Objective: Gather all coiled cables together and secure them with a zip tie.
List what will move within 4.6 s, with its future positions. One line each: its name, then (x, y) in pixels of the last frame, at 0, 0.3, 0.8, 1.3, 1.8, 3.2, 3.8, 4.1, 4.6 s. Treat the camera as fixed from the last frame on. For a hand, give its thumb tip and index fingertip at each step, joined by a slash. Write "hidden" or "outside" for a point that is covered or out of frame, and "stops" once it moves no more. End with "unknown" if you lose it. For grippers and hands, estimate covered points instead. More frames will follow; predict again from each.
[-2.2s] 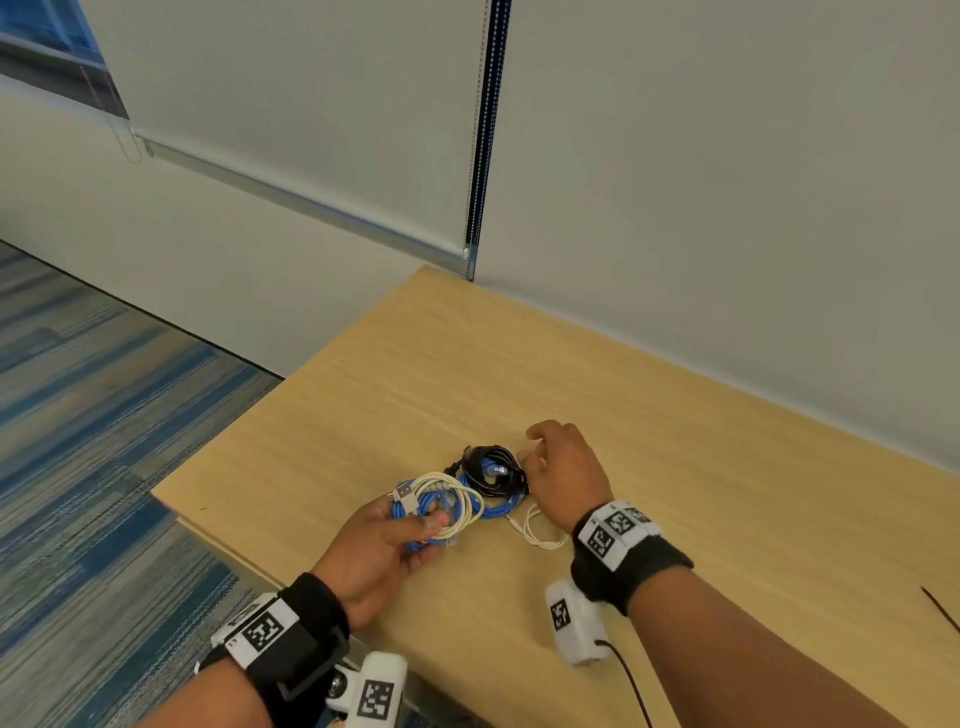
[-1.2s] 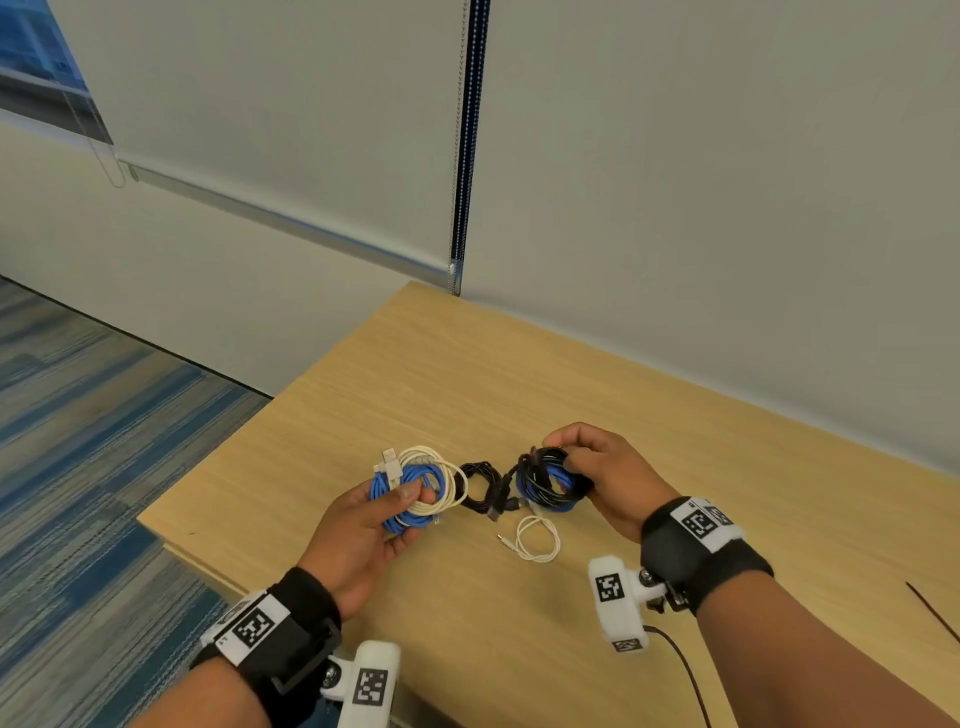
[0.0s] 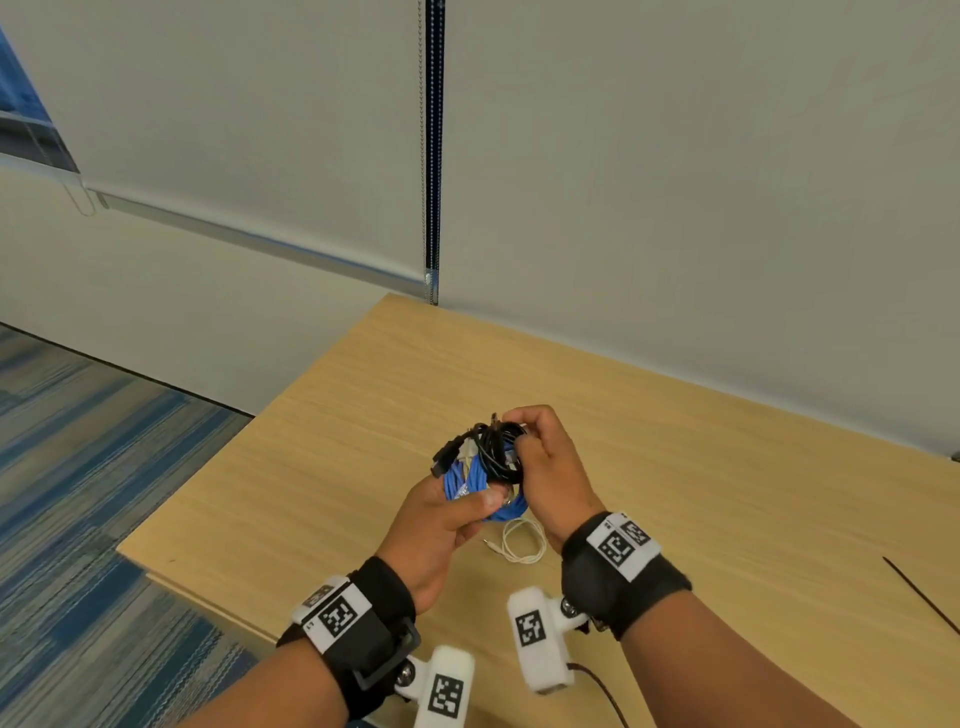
blue and cream coiled cable bunch: (462, 477) (455, 474) (442, 466) (452, 472) (429, 480) (350, 475) (515, 514) (613, 546) (692, 570)
blue coiled cable: (501, 500) (497, 507) (483, 481) (469, 513) (448, 490) (366, 480) (544, 531) (668, 578) (767, 608)
thick black coiled cable: (494, 452) (502, 466) (537, 468) (489, 505) (471, 517) (395, 504) (544, 558) (644, 605) (725, 635)
small black coiled cable: hidden hidden hidden hidden hidden (443, 506) (587, 601) outside outside
thin white coiled cable: (519, 540) (519, 540) (519, 540) (519, 540) (519, 540) (492, 506) (574, 544) (684, 589) (797, 661)
left hand: (507, 494)/(505, 475) (492, 493)/(492, 472) (480, 484)/(478, 463) (471, 470)/(496, 478) (472, 511)/(473, 496) (391, 496)/(380, 486) (566, 559)/(557, 519) (665, 598)/(658, 548) (741, 621)/(741, 582)
right hand: (527, 440)/(505, 424) (521, 451)/(500, 438) (526, 454)/(514, 446) (499, 470)/(482, 461) (466, 493)/(466, 480) (493, 490)/(479, 487) (583, 540)/(566, 491) (677, 585)/(658, 501) (771, 596)/(736, 522)

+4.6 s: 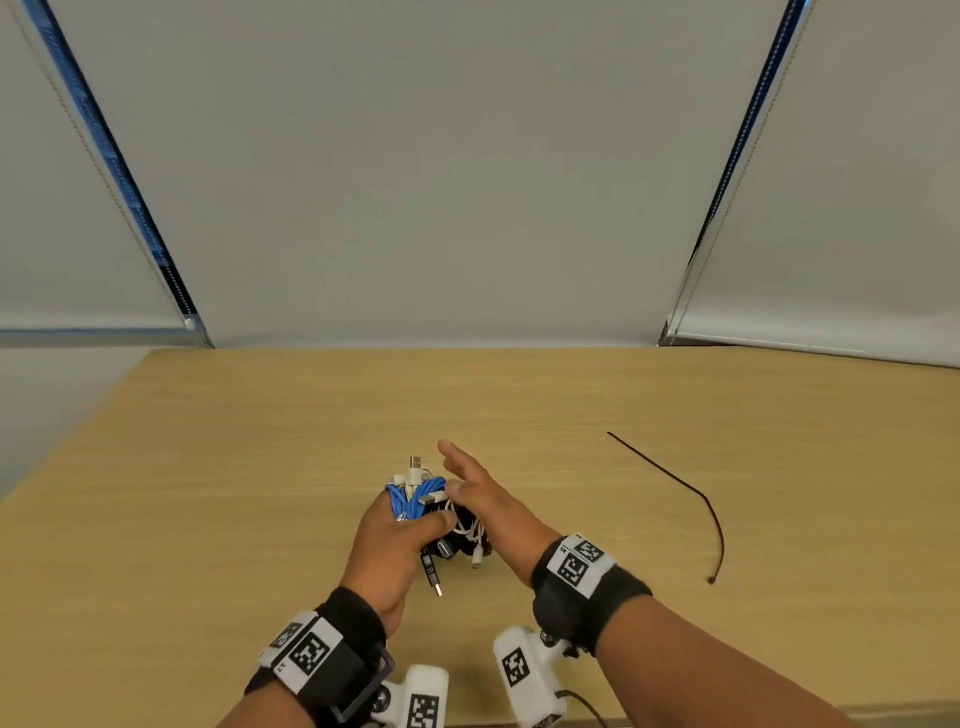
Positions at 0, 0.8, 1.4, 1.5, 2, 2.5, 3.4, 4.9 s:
blue and cream coiled cable bunch: (405, 492) (399, 476) (401, 462) (399, 467) (394, 478) (407, 505) (398, 531) (403, 503)
blue coiled cable: (427, 494) (423, 479) (424, 464) (424, 469) (421, 479) (433, 512) (420, 531) (438, 534)
thick black coiled cable: (439, 533) (433, 515) (434, 502) (432, 504) (424, 518) (434, 553) (433, 545) (459, 538)
small black coiled cable: (470, 530) (460, 511) (459, 499) (459, 502) (454, 516) (450, 553) (449, 545) (477, 535)
thin white coiled cable: (466, 525) (458, 499) (446, 483) (445, 489) (434, 503) (444, 541) (444, 539) (468, 534)
black zip tie: (694, 491) (620, 485) (497, 501) (487, 506) (463, 515) (516, 617) (647, 628) (415, 513)
left hand: (449, 517)/(446, 486) (440, 504)/(428, 480) (440, 485)/(426, 464) (438, 489)/(425, 467) (430, 505)/(421, 476) (440, 527)/(436, 508) (400, 538)/(415, 531) (380, 506)/(394, 510)
right hand: (443, 485)/(433, 442) (652, 497)/(645, 495) (522, 504)/(516, 505) (511, 509)/(503, 510) (478, 503)/(463, 515) (470, 561)/(457, 566) (471, 548)/(464, 571) (506, 545)/(495, 556)

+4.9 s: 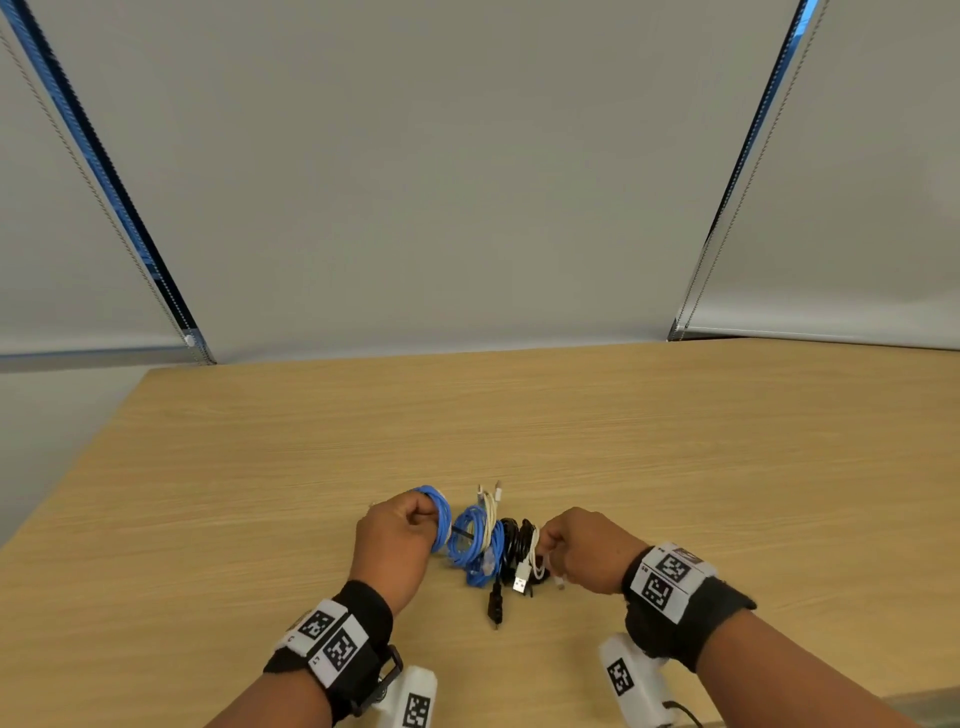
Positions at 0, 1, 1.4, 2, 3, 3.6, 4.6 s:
blue and cream coiled cable bunch: (447, 522) (450, 538) (467, 531) (467, 552) (468, 567) (468, 567) (466, 560)
blue coiled cable: (486, 552) (494, 553) (500, 553) (514, 546) (495, 565) (499, 559) (498, 555)
thick black coiled cable: (509, 555) (513, 553) (518, 557) (533, 543) (516, 575) stops
small black coiled cable: (526, 551) (534, 546) (538, 551) (545, 534) (537, 559) stops
thin white coiled cable: (534, 557) (546, 555) (550, 565) (548, 533) (524, 542) (529, 553) (531, 550)
black zip tie: (463, 533) (560, 537) (564, 538) (457, 521) (501, 489) (499, 492) (499, 480)
left hand: (423, 527)/(440, 531) (400, 495)/(410, 490) (410, 509)/(420, 504) (429, 485)/(439, 488) (489, 499)/(492, 500) (485, 499)/(490, 504) (483, 489)/(489, 493)
right hand: (557, 559)/(546, 572) (585, 531)/(575, 534) (581, 532)/(592, 505) (564, 500)/(564, 514) (514, 495)/(506, 488) (507, 500)/(502, 499) (508, 486)/(504, 484)

